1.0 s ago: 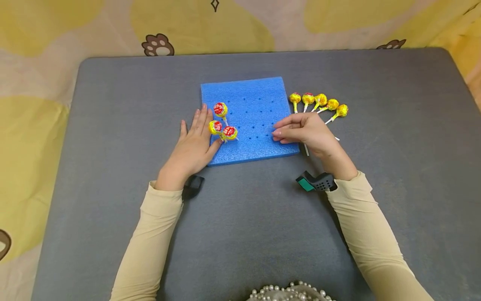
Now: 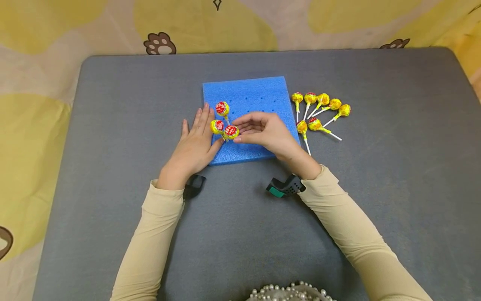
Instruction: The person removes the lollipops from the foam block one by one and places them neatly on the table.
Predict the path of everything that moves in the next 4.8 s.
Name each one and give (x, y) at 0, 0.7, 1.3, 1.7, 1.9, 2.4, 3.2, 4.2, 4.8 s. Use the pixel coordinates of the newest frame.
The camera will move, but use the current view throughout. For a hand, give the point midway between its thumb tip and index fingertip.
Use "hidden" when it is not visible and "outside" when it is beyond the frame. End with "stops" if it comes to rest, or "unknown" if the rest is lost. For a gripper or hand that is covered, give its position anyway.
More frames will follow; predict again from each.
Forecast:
yellow and red wrapped lollipop: (232, 133) (235, 128) (247, 119) (274, 116) (294, 109) (333, 99) (341, 113) (326, 129) (325, 130)
right hand: (232, 132) (234, 127) (249, 115) (278, 111) (299, 103) (338, 94) (343, 107) (328, 120) (327, 122)

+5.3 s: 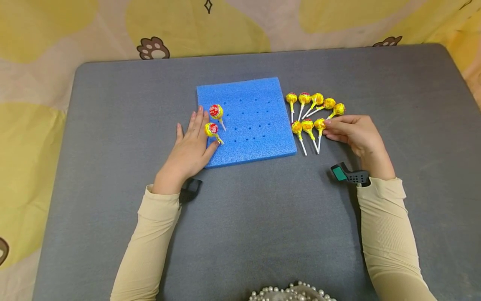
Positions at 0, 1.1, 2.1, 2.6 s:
right hand: (322, 122) (324, 125) (303, 115) (278, 114)

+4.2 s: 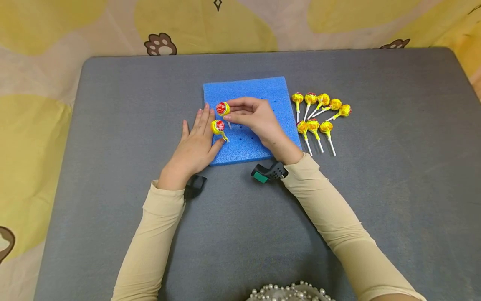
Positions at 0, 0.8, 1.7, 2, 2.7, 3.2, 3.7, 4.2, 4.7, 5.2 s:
yellow and red wrapped lollipop: (224, 110) (227, 110) (237, 107) (239, 111) (246, 121) (253, 121) (269, 122) (277, 125) (287, 131) (321, 115)
right hand: (225, 111) (225, 109) (236, 105) (238, 110) (246, 121) (254, 123) (270, 123) (279, 126) (289, 129) (324, 114)

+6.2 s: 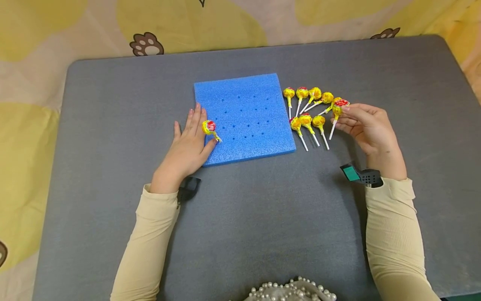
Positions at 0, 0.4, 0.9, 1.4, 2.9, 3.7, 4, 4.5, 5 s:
yellow and red wrapped lollipop: (338, 110) (338, 112) (335, 122) (332, 122) stops
right hand: (340, 110) (340, 111) (335, 116) (332, 119) (330, 121) (329, 123) (330, 123) (336, 119) (316, 116)

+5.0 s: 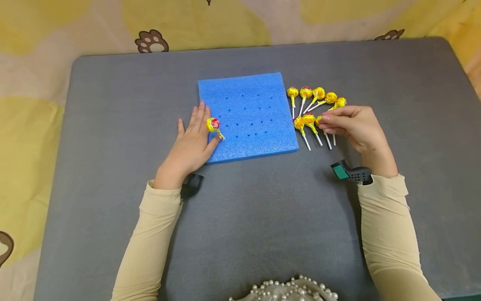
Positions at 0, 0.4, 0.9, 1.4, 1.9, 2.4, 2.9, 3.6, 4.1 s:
yellow and red wrapped lollipop: (214, 126) (214, 126) (214, 126) (214, 126) (212, 128) (221, 132) (232, 130) (242, 126) (247, 126)
right hand: (320, 115) (293, 116) (260, 119) (225, 126) (213, 133) (218, 136) (228, 133) (239, 129) (245, 129)

